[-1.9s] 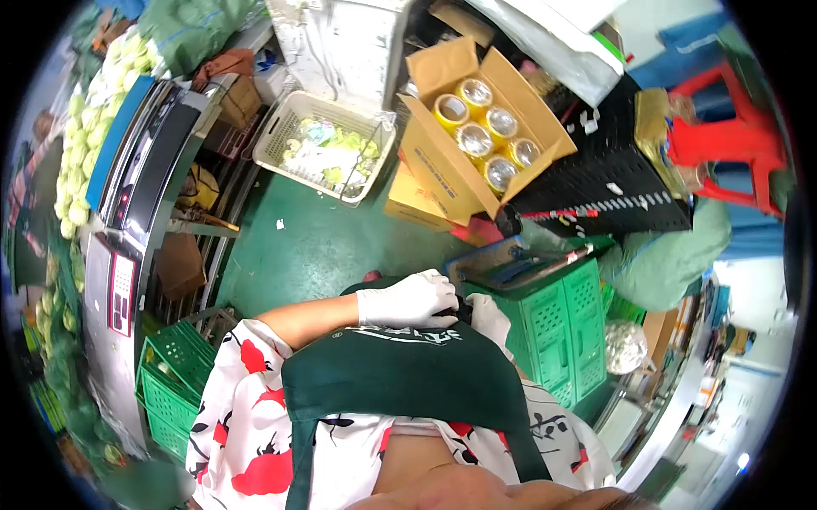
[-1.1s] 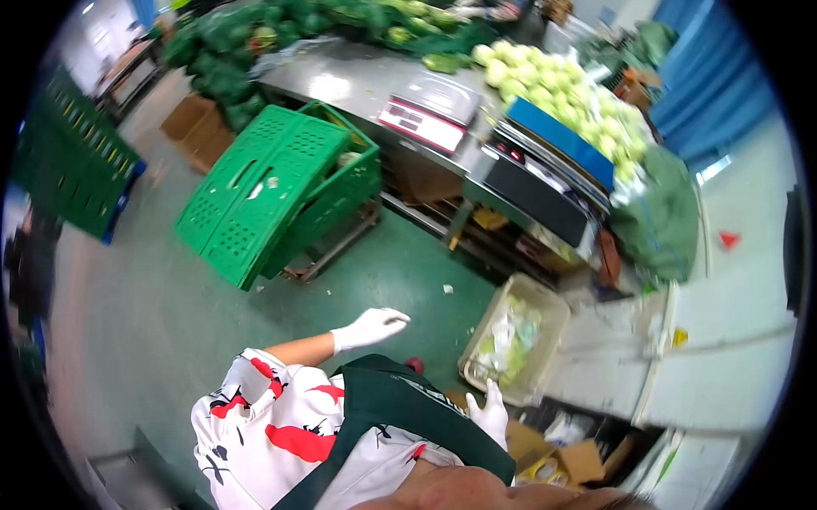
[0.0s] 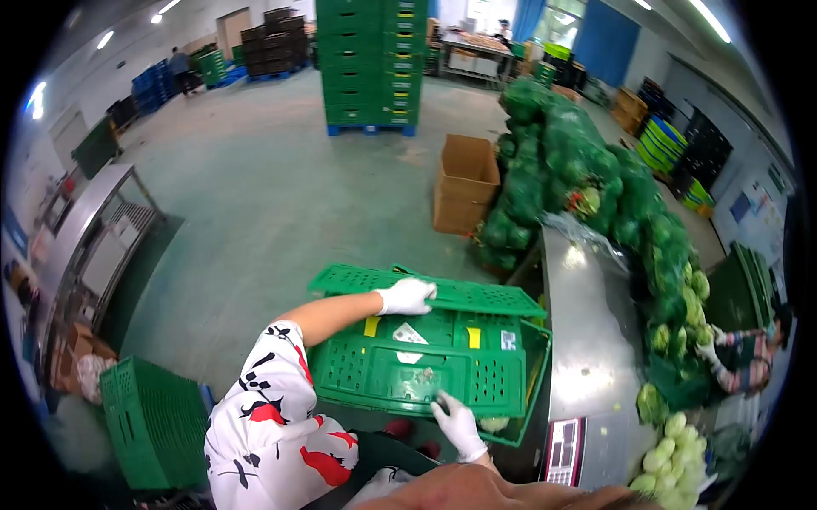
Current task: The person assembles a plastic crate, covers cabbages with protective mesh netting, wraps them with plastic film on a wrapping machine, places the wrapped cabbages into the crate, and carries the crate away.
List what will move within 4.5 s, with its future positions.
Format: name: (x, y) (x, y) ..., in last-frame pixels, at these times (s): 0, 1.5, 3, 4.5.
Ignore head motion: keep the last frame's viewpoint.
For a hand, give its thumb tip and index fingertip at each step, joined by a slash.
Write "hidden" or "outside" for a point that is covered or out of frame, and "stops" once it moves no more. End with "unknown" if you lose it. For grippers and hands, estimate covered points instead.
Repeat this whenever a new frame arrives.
green folding plastic crate: (421, 347) (431, 332) (429, 337) (485, 268)
left hand: (430, 313)/(428, 299) (373, 365)/(361, 360) (377, 298)/(389, 269) outside/(651, 499)
right hand: (433, 406)/(441, 393) (475, 360)/(490, 355) (559, 396)/(592, 393) unknown

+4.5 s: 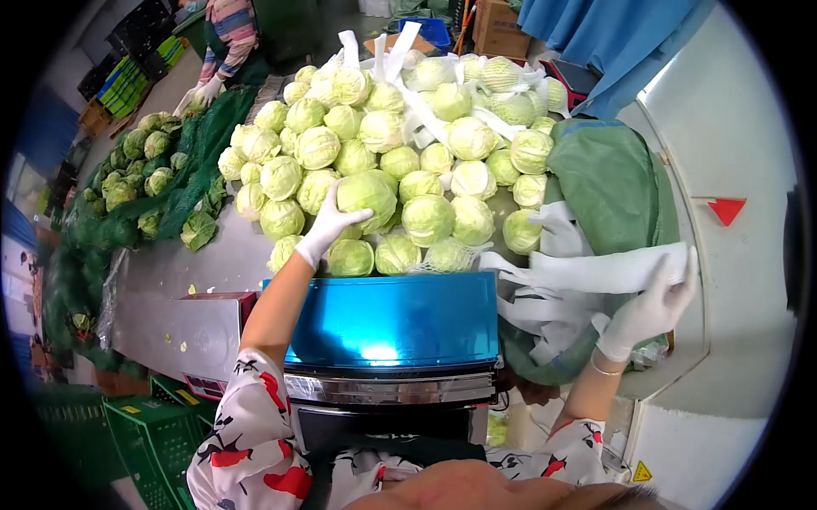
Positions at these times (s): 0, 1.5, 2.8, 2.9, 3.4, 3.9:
pale green cabbage: (365, 200) (311, 410) (367, 343) (366, 348) (371, 340) (371, 340)
white foam mesh sleeve: (603, 272) (346, 452) (374, 333) (372, 337) stops
clear plastic film sheet: hidden hidden hidden hidden (352, 403) (345, 419)
left hand: (375, 218)/(353, 179) (275, 451)/(308, 452) (325, 319)/(301, 289) (350, 358)/(338, 318) (303, 390)/(283, 362) (292, 409)/(299, 406)
right hand: (675, 260)/(688, 249) (401, 447)/(382, 434) (381, 353)/(400, 322) (378, 354)/(395, 323) (423, 387)/(450, 369) (421, 418)/(421, 404)

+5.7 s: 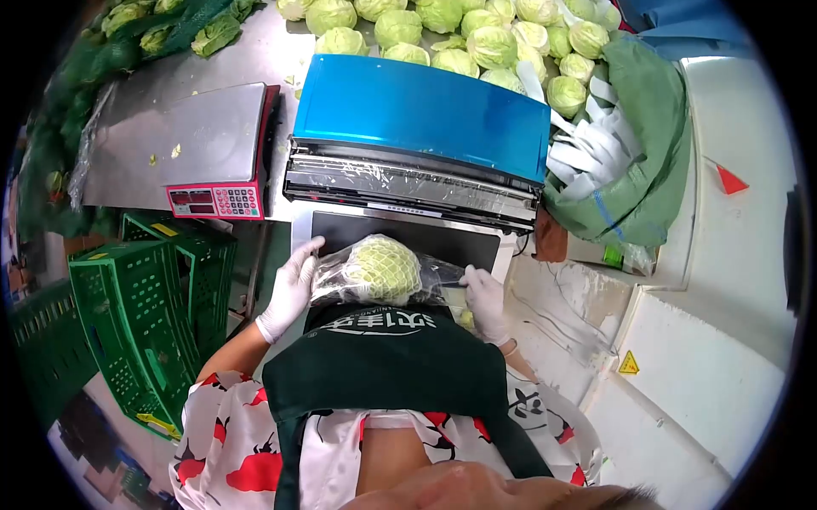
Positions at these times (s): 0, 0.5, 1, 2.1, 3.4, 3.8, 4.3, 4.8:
pale green cabbage: (382, 269) (375, 297) (232, 299) (100, 277) stops
white foam mesh sleeve: (382, 269) (375, 297) (232, 299) (100, 277) stops
white foam mesh sleeve: hidden hidden hidden (604, 31) (490, 230) (402, 296) (424, 231) (435, 187)
clear plastic film sheet: (389, 272) (375, 298) (231, 301) (100, 277) stops
left hand: (314, 258)/(322, 242) (363, 276)/(372, 259) (183, 275)/(228, 249) (466, 51)/(471, 4) (438, 165)/(448, 168) (431, 189)/(447, 208) (376, 145)/(380, 170) (341, 158)/(394, 127)
right hand: (468, 272)/(462, 286) (363, 277)/(347, 278) (540, 151)/(541, 143) (666, 27)/(659, 18) (484, 157)/(497, 139) (452, 264)/(435, 261) (472, 198)/(447, 198) (486, 171)/(481, 171)

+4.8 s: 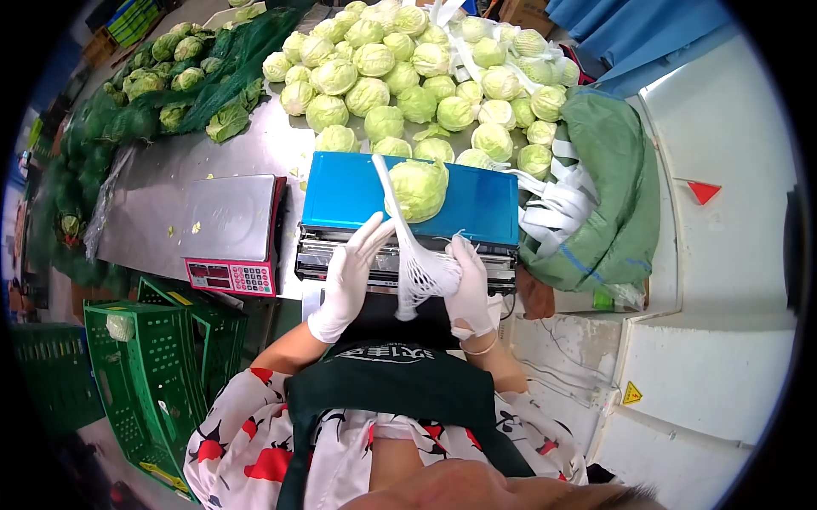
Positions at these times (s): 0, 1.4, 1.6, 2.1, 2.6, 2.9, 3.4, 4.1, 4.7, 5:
pale green cabbage: (417, 190) (417, 190) (417, 190) (417, 190) (407, 197) (410, 194) (428, 193) (409, 197) (420, 189) (412, 215)
white foam mesh sleeve: (416, 261) (391, 286) (407, 296) (424, 198) (417, 180) (416, 176) (428, 182) (409, 197) (420, 189) (412, 215)
clear plastic film sheet: hidden hidden hidden hidden hidden hidden hidden (401, 269) (419, 205) (410, 226)
left hand: (342, 242)/(380, 217) (366, 203)/(373, 208) (399, 242)/(412, 254) (379, 184)/(376, 174) (390, 167)/(409, 166) (395, 159)/(413, 159) (337, 205)/(332, 180) (309, 266)/(323, 269) (406, 224)/(411, 158) (403, 218)/(402, 192)
right hand: (456, 244)/(452, 244) (429, 252)/(411, 254) (447, 271)/(435, 268) (470, 191)/(470, 200) (433, 157)/(418, 163) (459, 166)/(464, 160) (445, 206)/(464, 187) (486, 305)/(481, 300) (428, 220)/(436, 157) (430, 203)/(423, 193)

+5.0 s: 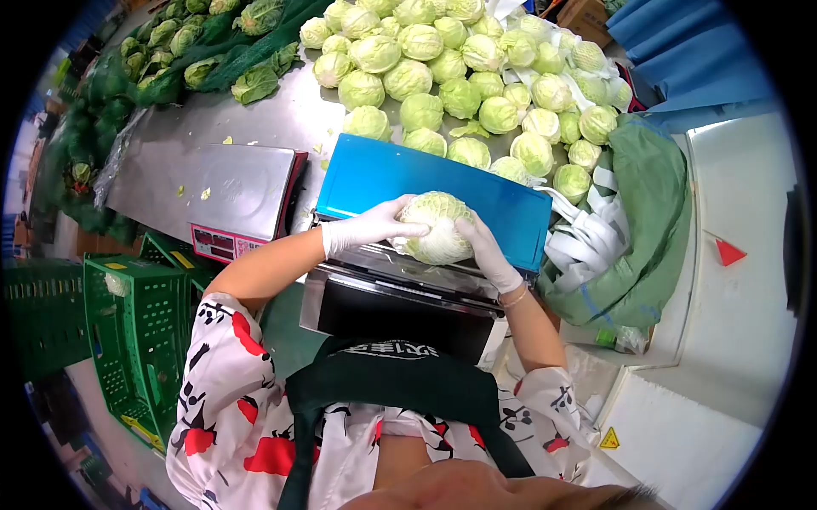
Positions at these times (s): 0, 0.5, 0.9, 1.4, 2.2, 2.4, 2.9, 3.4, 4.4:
pale green cabbage: (435, 228) (396, 340) (389, 331) (387, 356) (312, 364) (178, 297) (120, 291) hidden hidden
pale green cabbage: (366, 125) (366, 125) (366, 125) (366, 125) (366, 125) (366, 125) (366, 125) (367, 129) (469, 227)
white foam mesh sleeve: (435, 228) (396, 340) (389, 331) (387, 356) (312, 364) (178, 297) (120, 291) hidden hidden
white foam mesh sleeve: hidden hidden hidden hidden hidden hidden hidden (553, 165) (641, 244)
clear plastic film sheet: (431, 240) (393, 327) (390, 323) (385, 356) (314, 362) (174, 302) (119, 290) hidden hidden
left hand: (426, 231)/(429, 198) (381, 315)/(392, 340) (360, 337)/(374, 328) (343, 349)/(347, 351) (296, 316)/(343, 329) (143, 284)/(167, 262) (106, 264)/(106, 262) (376, 115)/(358, 123) (464, 251)/(499, 192)
right hand: (458, 220)/(451, 204) (424, 315)/(398, 321) (426, 346)/(417, 341) (432, 368)/(431, 372) (421, 309)/(426, 289) (479, 268)/(482, 254) (556, 201)/(560, 198) (591, 162)/(598, 142) (634, 183)/(624, 173)

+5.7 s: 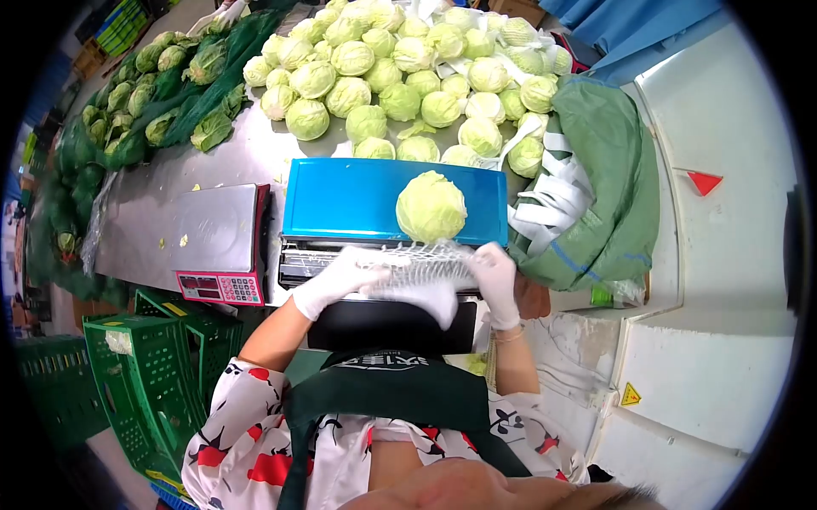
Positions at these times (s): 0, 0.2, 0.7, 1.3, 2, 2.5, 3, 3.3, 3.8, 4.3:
pale green cabbage: (430, 208) (430, 208) (395, 217) (406, 204) (395, 207) (413, 195) (394, 343) (379, 335) (373, 327) (380, 363)
white foam mesh sleeve: (421, 274) (434, 207) (409, 206) (405, 202) (396, 212) (413, 195) (396, 341) (379, 333) (373, 327) (380, 363)
clear plastic film sheet: hidden hidden hidden hidden (388, 298) (411, 212) (384, 324) (376, 335) (375, 329) (380, 363)
left hand: (386, 259)/(397, 243) (390, 175)/(390, 180) (373, 184)/(398, 181) (314, 223)/(299, 196) (330, 314)/(341, 312) (399, 234)/(395, 159) (369, 324)/(387, 318) (361, 313)/(380, 332) (316, 342)/(322, 318) (354, 372)/(355, 368)
right hand: (470, 257)/(472, 260) (479, 196)/(471, 200) (448, 176)/(434, 171) (439, 224)/(458, 206) (475, 332)/(471, 331) (420, 236)/(437, 163) (422, 327)/(410, 322) (403, 314)/(383, 321) (440, 338)/(439, 338) (379, 363)/(380, 361)

